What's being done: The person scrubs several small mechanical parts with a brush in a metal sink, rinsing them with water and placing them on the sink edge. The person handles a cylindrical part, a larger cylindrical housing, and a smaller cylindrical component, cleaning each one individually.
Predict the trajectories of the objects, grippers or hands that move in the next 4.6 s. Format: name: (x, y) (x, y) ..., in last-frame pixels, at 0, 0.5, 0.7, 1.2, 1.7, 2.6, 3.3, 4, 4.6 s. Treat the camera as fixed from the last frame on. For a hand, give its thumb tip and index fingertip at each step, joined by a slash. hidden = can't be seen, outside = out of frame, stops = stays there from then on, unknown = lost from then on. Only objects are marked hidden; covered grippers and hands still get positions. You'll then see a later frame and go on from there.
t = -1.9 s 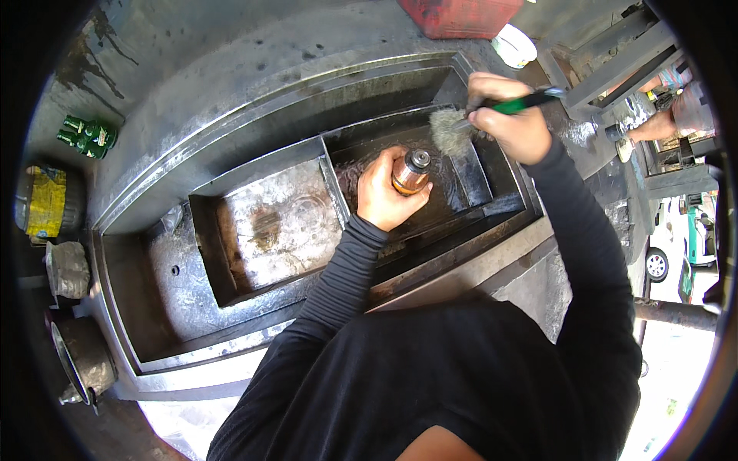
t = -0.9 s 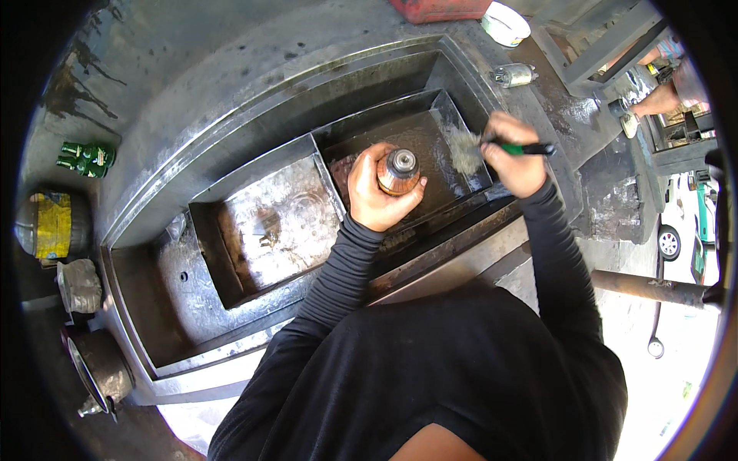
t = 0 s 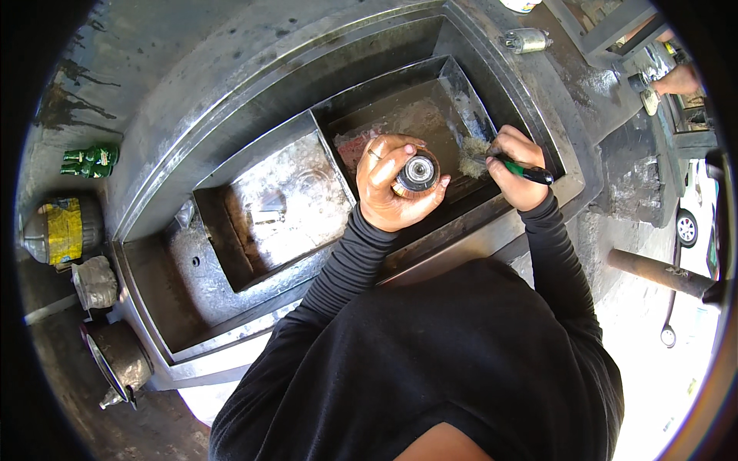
green-handled paintbrush: (503, 165) (488, 197) (521, 134) (465, 117) (509, 116) (551, 185) (633, 293) (607, 319) (627, 276)
metal motor armature with shaft: (416, 175) (407, 175) (405, 158) (395, 152) (390, 154) (348, 155) (565, 90) (589, 126) (557, 117)
left hand: (445, 175)/(410, 146) (434, 169)/(403, 136) (429, 160)/(397, 130) (418, 157)/(385, 125) (416, 155)/(380, 128) (350, 122)/(301, 96) (563, 101)/(578, 57) (580, 133)/(595, 125) (548, 130)/(559, 119)
right hand: (493, 160)/(500, 154) (479, 179)/(485, 167) (490, 136)/(500, 127) (449, 132)/(445, 112) (498, 116)/(507, 116) (544, 181)/(549, 175) (635, 287)/(635, 287) (611, 317)/(610, 317) (629, 273)/(629, 274)

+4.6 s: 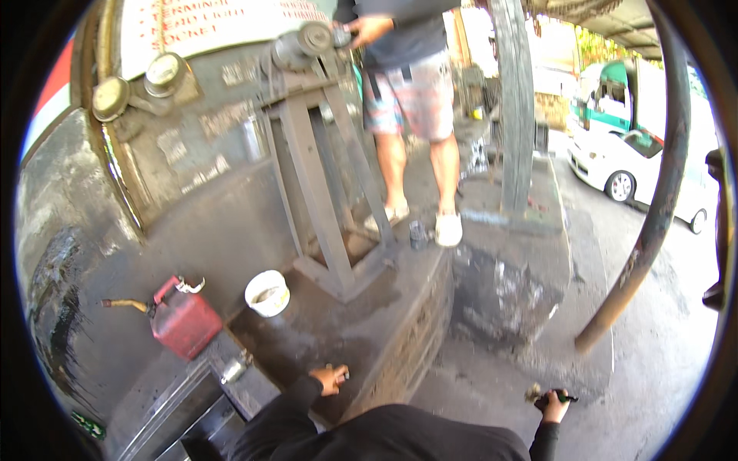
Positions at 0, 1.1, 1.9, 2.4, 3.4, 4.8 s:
green-handled paintbrush: (550, 398) (541, 403) (529, 401) (528, 400) (533, 406) (536, 413)
left hand: (338, 391)/(345, 373) (349, 377)/(330, 370) (350, 380)/(332, 381) (347, 372)/(331, 369) (347, 370)/(333, 364) (347, 374)/(331, 373)
right hand: (550, 393)/(552, 392) (542, 398)/(540, 399) (529, 400)/(535, 398) (527, 397)/(533, 396) (531, 404)/(538, 401) (535, 410)/(541, 406)

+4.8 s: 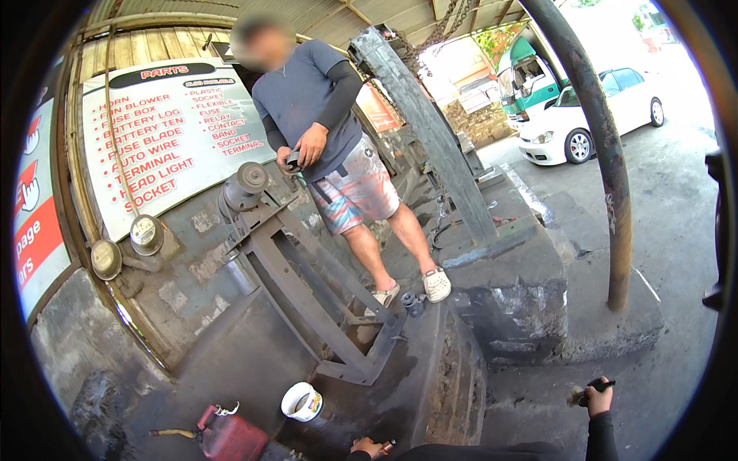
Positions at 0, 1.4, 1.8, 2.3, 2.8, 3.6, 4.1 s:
green-handled paintbrush: (590, 391) (538, 367) (453, 305) (560, 320) (542, 290) (534, 275) (533, 274)
left hand: (396, 440)/(383, 444) (366, 435)/(361, 431) (366, 428)/(351, 428) (439, 409)/(418, 401) (424, 347)/(408, 340) (419, 314)/(408, 303) (417, 312)/(410, 303)
right hand: (588, 388)/(592, 382) (533, 373)/(537, 367) (461, 320)/(435, 287) (556, 330)/(549, 319) (542, 294)/(537, 285) (535, 280)/(534, 273) (528, 276)/(531, 270)

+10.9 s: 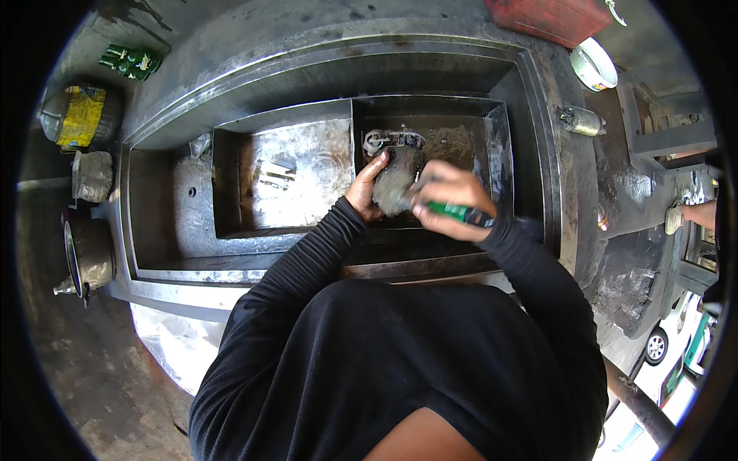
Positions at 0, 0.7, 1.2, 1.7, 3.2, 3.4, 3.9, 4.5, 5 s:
green-handled paintbrush: (429, 204) (437, 200) (432, 207) (432, 197) (494, 131) (448, 148) (455, 151) (442, 172) (465, 169)
left hand: (383, 151)/(408, 155) (385, 159)/(403, 160) (375, 150)/(401, 154) (372, 153)/(394, 156) (415, 199)/(387, 137) (416, 202)/(400, 144) (416, 208)/(407, 154) (415, 202)/(400, 148) (410, 196)/(392, 148)
right hand: (423, 206)/(423, 196) (427, 208)/(429, 199) (426, 217)/(428, 208) (429, 204)/(430, 196) (478, 118)/(488, 128) (422, 151)/(438, 146) (430, 152)/(446, 143) (424, 177)/(433, 164) (443, 171)/(460, 160)

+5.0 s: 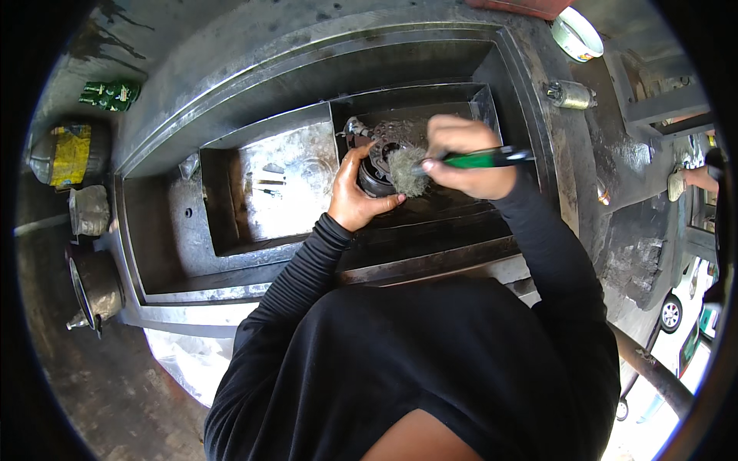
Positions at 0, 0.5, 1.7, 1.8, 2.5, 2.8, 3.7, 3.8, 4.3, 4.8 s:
green-handled paintbrush: (450, 164) (454, 145) (440, 130) (421, 175) (443, 160) (488, 135) (413, 201) (407, 193) (413, 205) (428, 212)
dark cylindrical motor housing: (383, 172) (394, 177) (401, 185) (391, 185) (379, 162) (379, 151) (376, 150) (373, 141) (378, 144) (358, 140)
left hand: (400, 196)/(375, 148) (402, 211)/(385, 160) (406, 215)/(392, 163) (408, 215)/(393, 163) (359, 146)/(379, 143) (342, 129)/(382, 128) (351, 130)/(376, 130) (345, 128)/(372, 125) (348, 131)/(377, 125) (328, 127)/(354, 122)
right hand: (427, 168)/(444, 155) (432, 153)/(448, 141) (425, 135)/(431, 125) (410, 179)/(411, 165) (441, 160)/(446, 152) (488, 132)/(489, 127) (415, 210)/(414, 200) (400, 196)/(400, 186) (409, 207)/(406, 192) (425, 214)/(425, 208)

